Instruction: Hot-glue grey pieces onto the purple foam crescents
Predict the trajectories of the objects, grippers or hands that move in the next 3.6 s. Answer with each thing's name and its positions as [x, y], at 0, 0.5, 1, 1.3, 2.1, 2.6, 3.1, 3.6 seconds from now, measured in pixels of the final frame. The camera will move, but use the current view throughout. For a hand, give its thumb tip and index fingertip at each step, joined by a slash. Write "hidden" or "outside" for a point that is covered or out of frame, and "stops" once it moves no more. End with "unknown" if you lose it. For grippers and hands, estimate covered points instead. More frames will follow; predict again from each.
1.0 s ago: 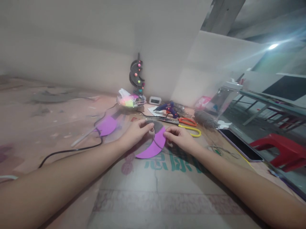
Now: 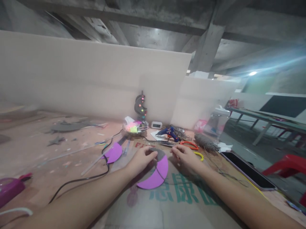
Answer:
blue hot glue gun: [169, 132] [169, 132] [169, 132] [169, 132] [185, 142] [190, 152] [185, 157] [180, 163]
right hand: [172, 148]/[172, 154] [181, 143]/[180, 138] [171, 139]/[173, 133] [172, 138]/[172, 133] [179, 150]/[178, 151] [182, 156]/[179, 161] [179, 159]/[177, 163] [175, 169]/[177, 168]

